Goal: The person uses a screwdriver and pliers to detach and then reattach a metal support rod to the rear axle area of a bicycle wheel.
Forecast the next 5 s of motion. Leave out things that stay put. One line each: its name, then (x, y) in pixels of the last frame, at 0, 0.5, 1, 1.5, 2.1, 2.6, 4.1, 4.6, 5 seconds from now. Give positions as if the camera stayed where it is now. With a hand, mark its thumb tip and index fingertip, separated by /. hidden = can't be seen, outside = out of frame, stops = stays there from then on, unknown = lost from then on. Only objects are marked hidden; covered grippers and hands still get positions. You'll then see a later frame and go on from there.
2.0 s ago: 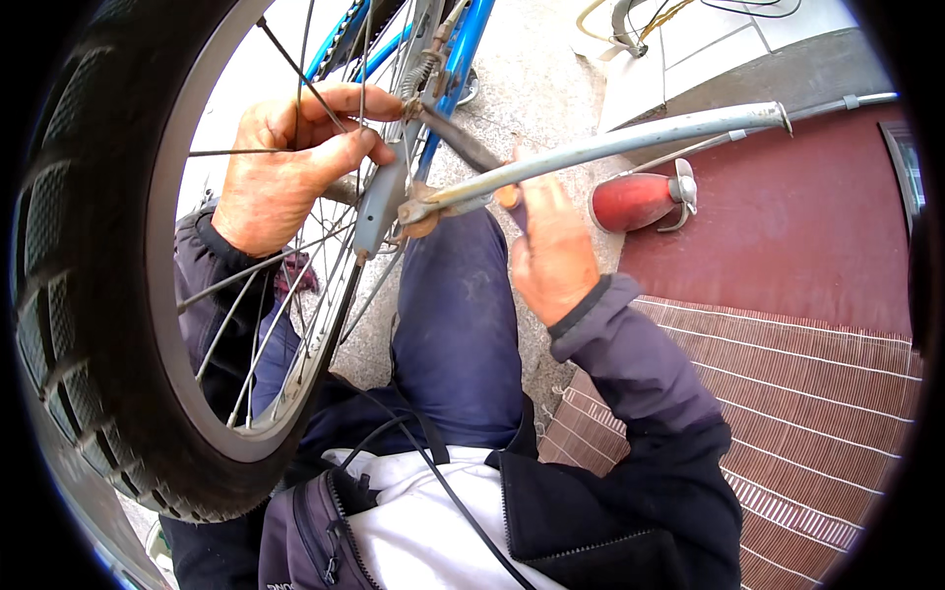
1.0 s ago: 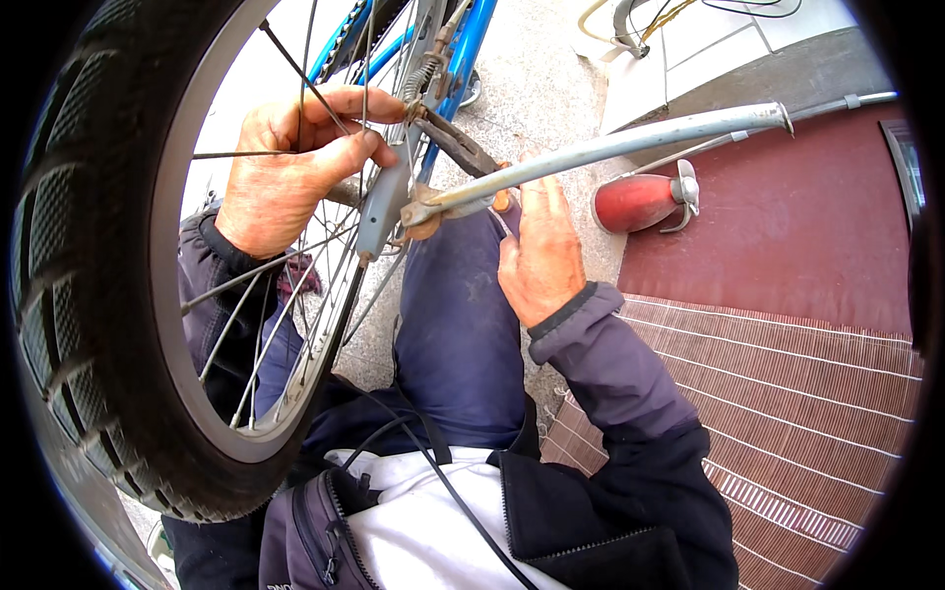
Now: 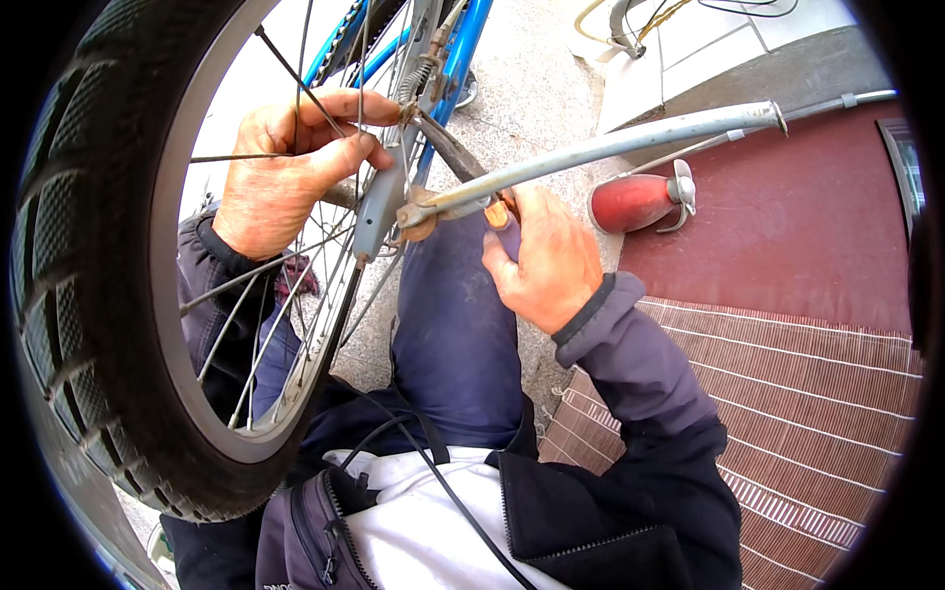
purple and orange pliers: (490, 198) (493, 196) (494, 194) (492, 194) (498, 192) (501, 189) (465, 364) (492, 256) (487, 219)
right hand: (495, 241)/(509, 196) (500, 236)/(509, 199) (497, 240)/(505, 204) (503, 242)/(507, 204) (507, 233)/(511, 191) (510, 222)/(511, 175) (456, 388)/(443, 371) (512, 325)/(470, 263) (532, 277)/(474, 233)

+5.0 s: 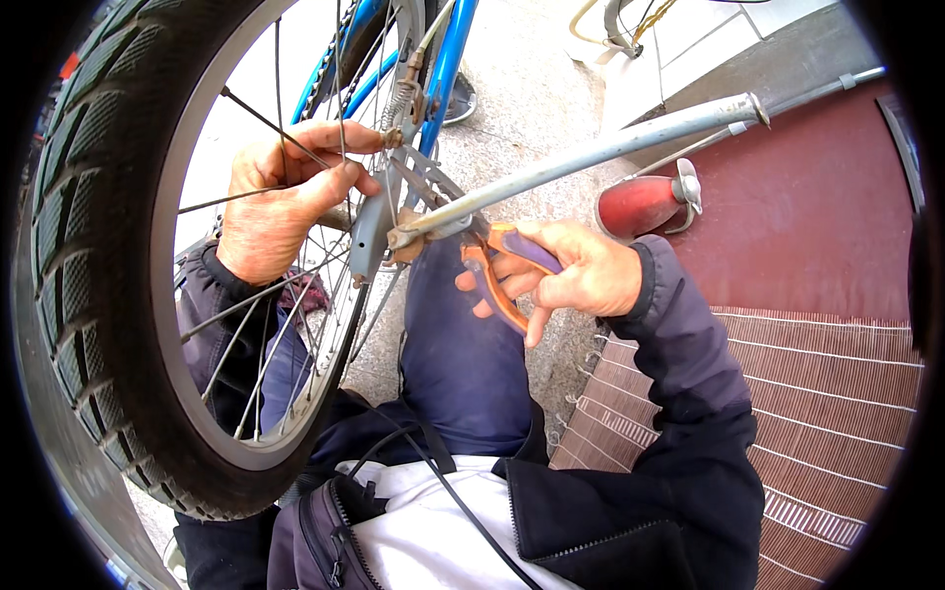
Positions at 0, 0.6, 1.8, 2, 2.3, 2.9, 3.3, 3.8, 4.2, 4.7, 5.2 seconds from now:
purple and orange pliers: (481, 236) (498, 213) (517, 202) (516, 209) (520, 208) (507, 211) (508, 209) (511, 207) (511, 212) (494, 235) (513, 256)
right hand: (527, 291)/(471, 249) (563, 260)/(495, 222) (559, 238)/(508, 211) (558, 244)/(514, 224) (550, 243)/(513, 220) (562, 247)/(509, 221) (560, 245)/(516, 213) (565, 242)/(518, 211) (554, 241)/(510, 218) (556, 283)/(500, 242) (549, 286)/(510, 242)

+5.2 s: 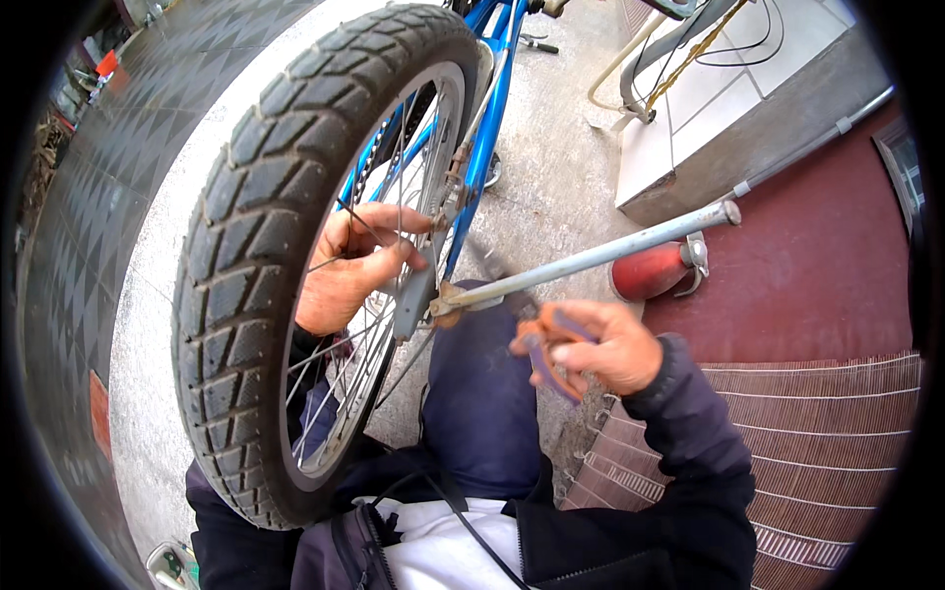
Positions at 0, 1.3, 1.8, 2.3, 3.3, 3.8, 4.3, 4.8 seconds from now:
purple and orange pliers: (534, 322) (488, 366) (514, 311) (521, 292) (531, 286) stops
right hand: (564, 348)/(532, 309) (498, 427)/(469, 368) (559, 368)/(508, 322) (572, 335)/(517, 294) (595, 323)/(531, 283) (589, 323)/(528, 282) (590, 319)/(534, 279) (582, 319)/(527, 275)

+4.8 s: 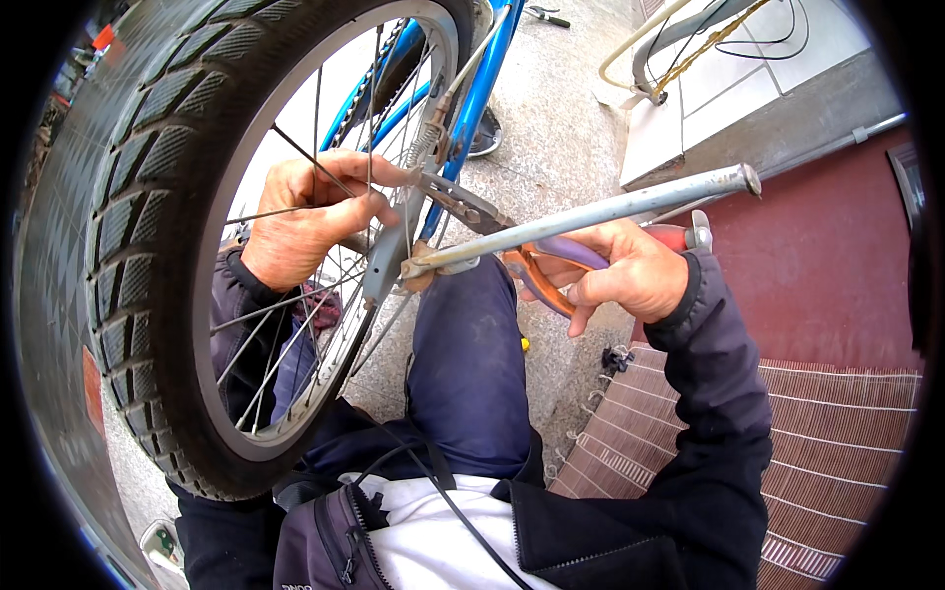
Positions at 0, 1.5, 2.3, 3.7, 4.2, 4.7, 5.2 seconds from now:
right hand: (577, 291)/(520, 240) (554, 292)/(515, 274) (567, 287)/(520, 266) (573, 291)/(514, 265) (574, 289)/(512, 274) (575, 284)/(513, 267) (583, 282)/(519, 268)

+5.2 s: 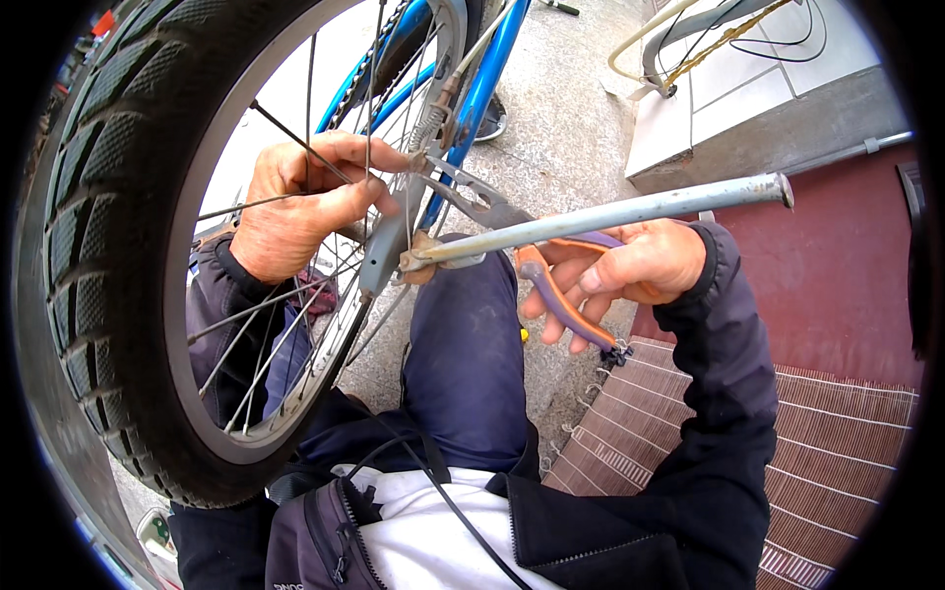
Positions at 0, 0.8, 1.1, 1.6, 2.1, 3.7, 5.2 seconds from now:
purple and orange pliers: (532, 248) (531, 246) (533, 243) (532, 243) (526, 250) (522, 251) (534, 276)
left hand: (372, 188)/(393, 164) (375, 184)/(396, 160) (373, 182)/(395, 158) (374, 184)/(398, 158) (354, 194)/(372, 170) (370, 191)/(386, 163) (371, 185)/(385, 136)
right hand: (592, 281)/(524, 262) (576, 268)/(522, 265) (579, 264)/(528, 265) (561, 271)/(522, 265) (556, 287)/(520, 272) (543, 275)/(517, 277) (524, 292)/(516, 282)

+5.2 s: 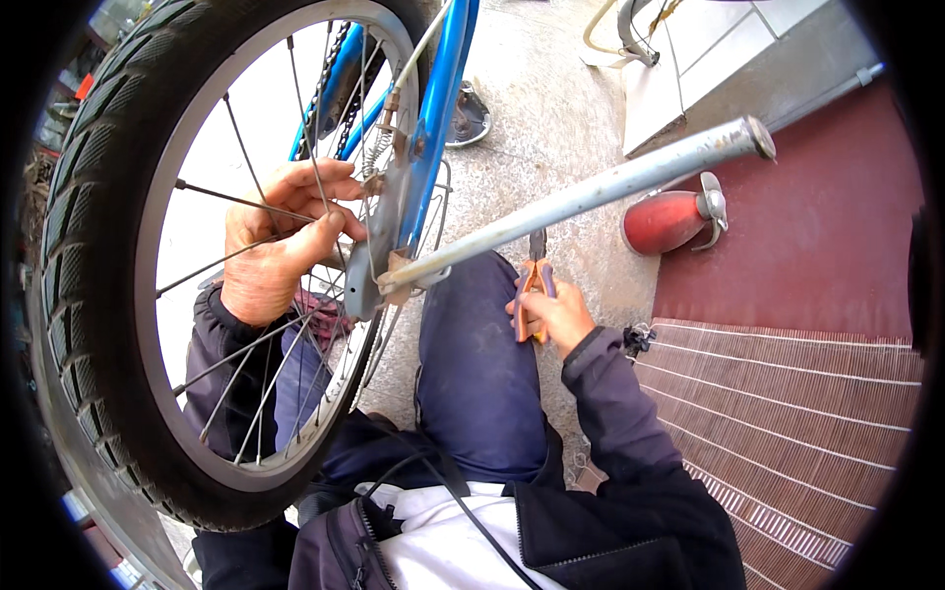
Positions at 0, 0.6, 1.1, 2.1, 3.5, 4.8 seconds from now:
purple and orange pliers: (536, 274) (520, 307) (541, 311) stops
silver metal kickstand rod: (569, 201) (569, 201) (569, 201) (470, 400) (545, 297) (544, 333)
left hand: (335, 221)/(342, 170) (292, 222)/(296, 183) (295, 221)/(297, 177) (332, 212)/(349, 180) (339, 212)/(352, 172) (341, 210)/(357, 175)
right hand: (526, 293)/(518, 284) (521, 331)/(527, 326) (537, 270)/(544, 250) (493, 462)/(475, 430) (658, 303)/(632, 277) (629, 374)/(623, 337)

